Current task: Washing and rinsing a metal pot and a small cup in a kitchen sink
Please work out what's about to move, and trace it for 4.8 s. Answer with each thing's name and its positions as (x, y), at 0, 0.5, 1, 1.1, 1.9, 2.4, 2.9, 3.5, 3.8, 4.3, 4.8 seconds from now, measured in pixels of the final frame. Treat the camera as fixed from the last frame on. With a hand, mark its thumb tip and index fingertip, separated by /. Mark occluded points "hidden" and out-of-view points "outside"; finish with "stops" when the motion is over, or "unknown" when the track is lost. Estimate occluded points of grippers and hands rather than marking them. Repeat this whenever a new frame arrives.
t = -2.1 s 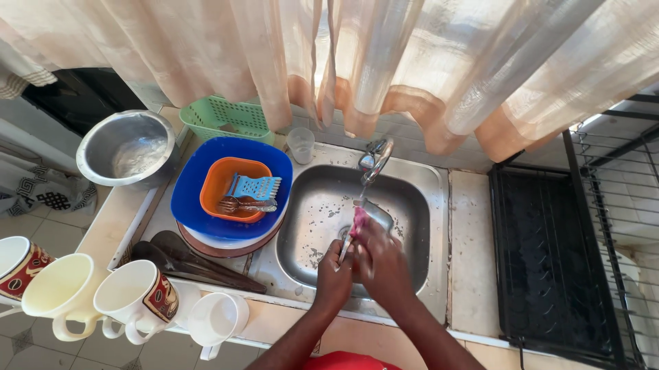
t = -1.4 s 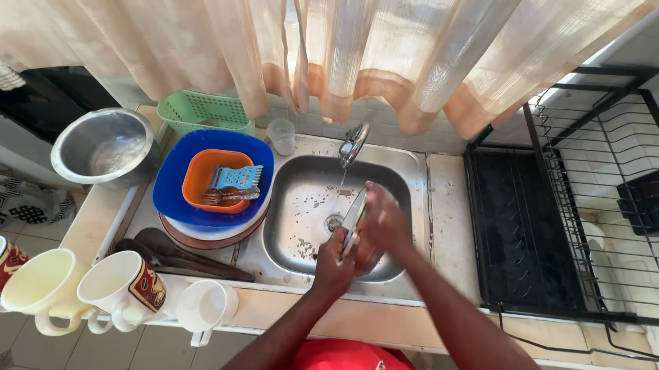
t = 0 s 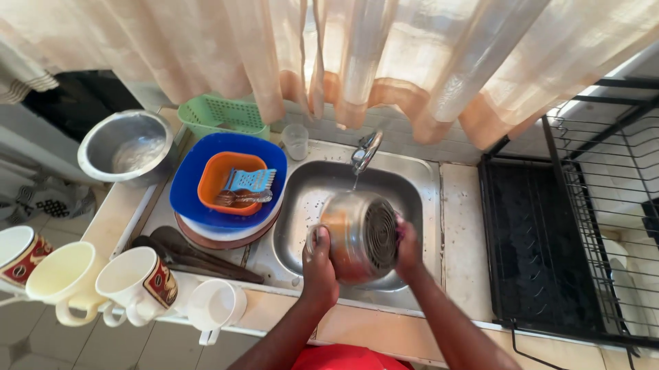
metal pot with two handles: (357, 237) (350, 228) (356, 249) (353, 241) (365, 242) (344, 233) (353, 242) stops
magenta scouring pad: (398, 231) (360, 261) (351, 220) (357, 219) (397, 210) (362, 196) (346, 193) (347, 199) (347, 201) (344, 198) (340, 195)
left hand: (320, 229)/(333, 229) (323, 223)/(327, 224) (341, 235)/(346, 230) (337, 233)/(342, 227) (363, 260)/(356, 265) (361, 260)/(361, 258) (363, 279)/(362, 272) (289, 195)/(292, 182) (229, 123)/(222, 129) (241, 113)/(236, 119) (242, 114)/(238, 121)
right hand: (398, 221)/(386, 221) (360, 258)/(374, 227) (347, 203)/(344, 213) (348, 217)/(344, 207) (398, 191)/(388, 194) (373, 179)/(356, 183) (352, 187)/(348, 184) (353, 192)/(352, 190) (355, 193)/(354, 191) (354, 191)/(350, 187) (351, 188)/(349, 185)

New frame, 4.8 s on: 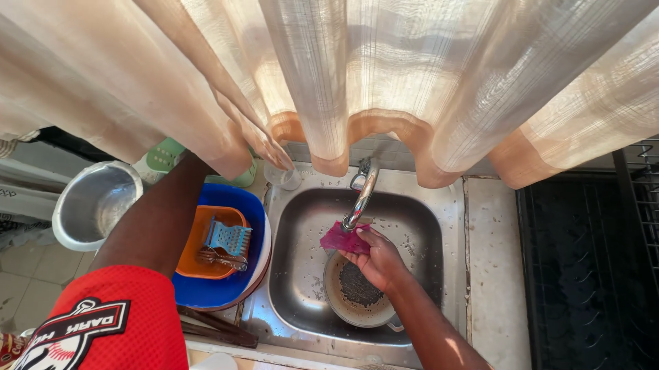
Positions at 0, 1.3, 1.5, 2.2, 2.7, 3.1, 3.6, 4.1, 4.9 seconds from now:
magenta scouring pad: (345, 239) (347, 231) (353, 236) (349, 231) (357, 235) (344, 228) (360, 246) (354, 254) (353, 233)
small beige soap bar: hidden (297, 336) (338, 263) (340, 247) (341, 237) (337, 237) (326, 233) (322, 250) (197, 170)
left hand: (227, 148)/(226, 154) (306, 346)/(307, 319) (344, 272)/(341, 258) (346, 220)/(351, 218) (333, 225)/(337, 216) (341, 237)/(344, 222) (324, 226)/(330, 219) (318, 243)/(323, 235) (201, 162)/(205, 164)
right hand: (357, 230)/(355, 225) (353, 235)/(348, 222) (358, 230)/(355, 220) (348, 236)/(350, 223) (372, 212)/(352, 207) (356, 225)/(338, 225) (380, 228)/(354, 225) (375, 232)/(351, 234) (350, 233)/(347, 226)

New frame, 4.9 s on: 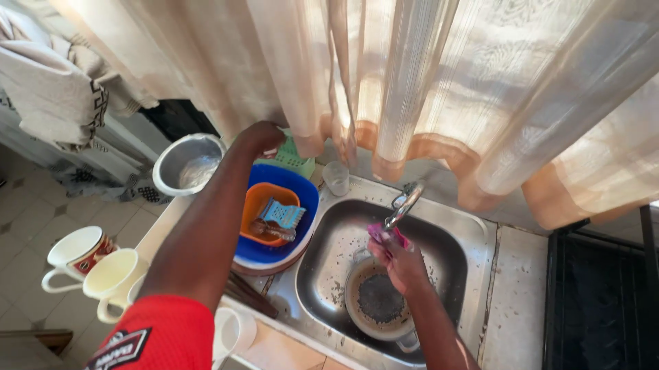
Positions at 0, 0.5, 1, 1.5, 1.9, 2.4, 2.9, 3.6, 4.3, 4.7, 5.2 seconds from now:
metal pot with two handles: (381, 299) (381, 299) (381, 299) (381, 299) (386, 292) (391, 288) (404, 278) (408, 265) (435, 256) (422, 258) (371, 275)
magenta scouring pad: (385, 236) (392, 239) (382, 234) (390, 236) (418, 267) (445, 342) (436, 343) (445, 330) (466, 352) (455, 350) (410, 332)
left hand: (277, 146)/(278, 149) (266, 142)/(264, 144) (276, 147)/(271, 152) (318, 369)/(325, 331) (366, 262)/(353, 258) (374, 246)/(379, 249) (354, 246)/(366, 251) (353, 251)/(370, 257) (390, 234)/(406, 241) (374, 221)/(376, 231) (381, 286)/(365, 295)
right hand: (383, 235)/(381, 230) (392, 237)/(386, 232) (386, 231)/(385, 225) (397, 232)/(388, 221) (424, 268)/(418, 257) (451, 338)/(446, 321) (451, 342)/(445, 325) (459, 323)/(452, 309) (483, 342)/(474, 327) (467, 342)/(463, 325) (416, 329)/(412, 313)

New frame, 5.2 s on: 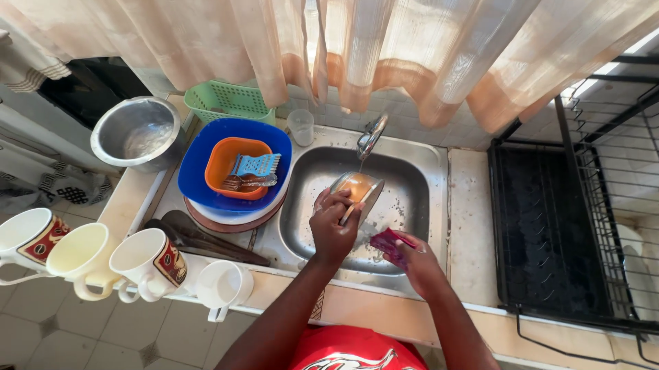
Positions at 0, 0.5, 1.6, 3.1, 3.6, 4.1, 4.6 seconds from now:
metal pot with two handles: (352, 201) (369, 224) (367, 215) (357, 222) (367, 223) (372, 211) (374, 218)
magenta scouring pad: (391, 247) (427, 220) (350, 251) hidden hidden hidden (362, 247)
left hand: (365, 205)/(352, 217) (378, 240)/(351, 241) (345, 194)/(336, 216) (342, 198)/(330, 223) (351, 206)/(338, 227) (355, 209)/(346, 209) (356, 210)/(360, 196)
right hand: (396, 242)/(390, 232) (434, 220)/(426, 207) (347, 253)/(345, 239) (335, 282)/(318, 254) (338, 274)/(328, 255) (339, 277)/(326, 264) (366, 282)/(349, 277)

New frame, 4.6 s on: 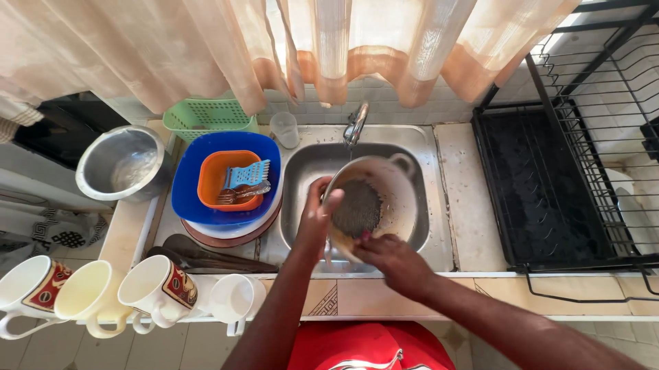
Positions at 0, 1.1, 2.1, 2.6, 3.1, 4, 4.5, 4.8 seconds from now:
metal pot with two handles: (370, 207) (379, 210) (380, 216) (380, 200) (393, 200) (389, 210) (376, 217) (375, 214)
magenta scouring pad: (364, 237) (395, 185) (394, 218) (359, 221) (367, 220) (364, 230) (385, 203) (361, 229)
left hand: (350, 203)/(351, 188) (349, 208)/(345, 204) (359, 197)/(349, 177) (340, 184)/(335, 178) (342, 181)/(358, 188) (356, 236)/(343, 199) (349, 244)/(334, 210) (348, 242)/(331, 206)
right hand: (373, 271)/(356, 270) (404, 213)/(387, 198) (404, 234)/(387, 230) (366, 271)/(348, 227) (387, 257)/(358, 231) (362, 263)/(354, 245) (393, 227)/(391, 222) (366, 247)/(364, 243)

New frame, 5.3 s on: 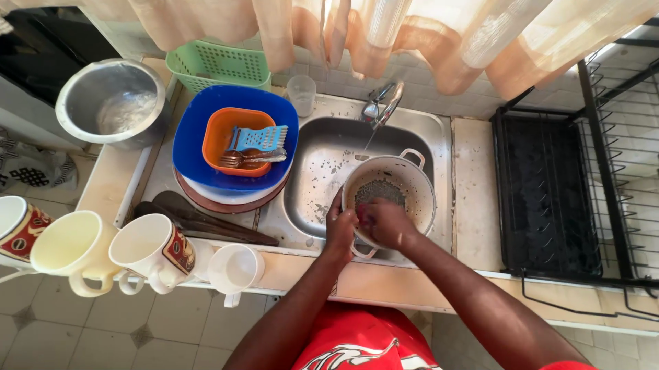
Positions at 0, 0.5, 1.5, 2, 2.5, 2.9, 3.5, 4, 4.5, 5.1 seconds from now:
magenta scouring pad: (364, 217) (386, 214) (367, 187) (398, 218) (378, 210) (363, 204) hidden hidden (355, 234) (366, 221)
left hand: (354, 220)/(346, 190) (351, 220)/(344, 189) (355, 206)/(352, 191) (349, 197)/(345, 185) (348, 195)/(345, 185) (346, 194)/(344, 184) (342, 193)/(342, 186) (343, 193)/(344, 186) (345, 196)/(345, 193) (362, 200)/(357, 193)
right hand: (366, 227)/(366, 222) (387, 220)/(381, 220) (374, 185)/(377, 175) (385, 238)/(397, 235) (362, 237)/(359, 228) (368, 223)/(366, 214) (353, 212)/(347, 207) (352, 234)/(349, 226) (370, 294)/(354, 234) (385, 245)/(374, 236)

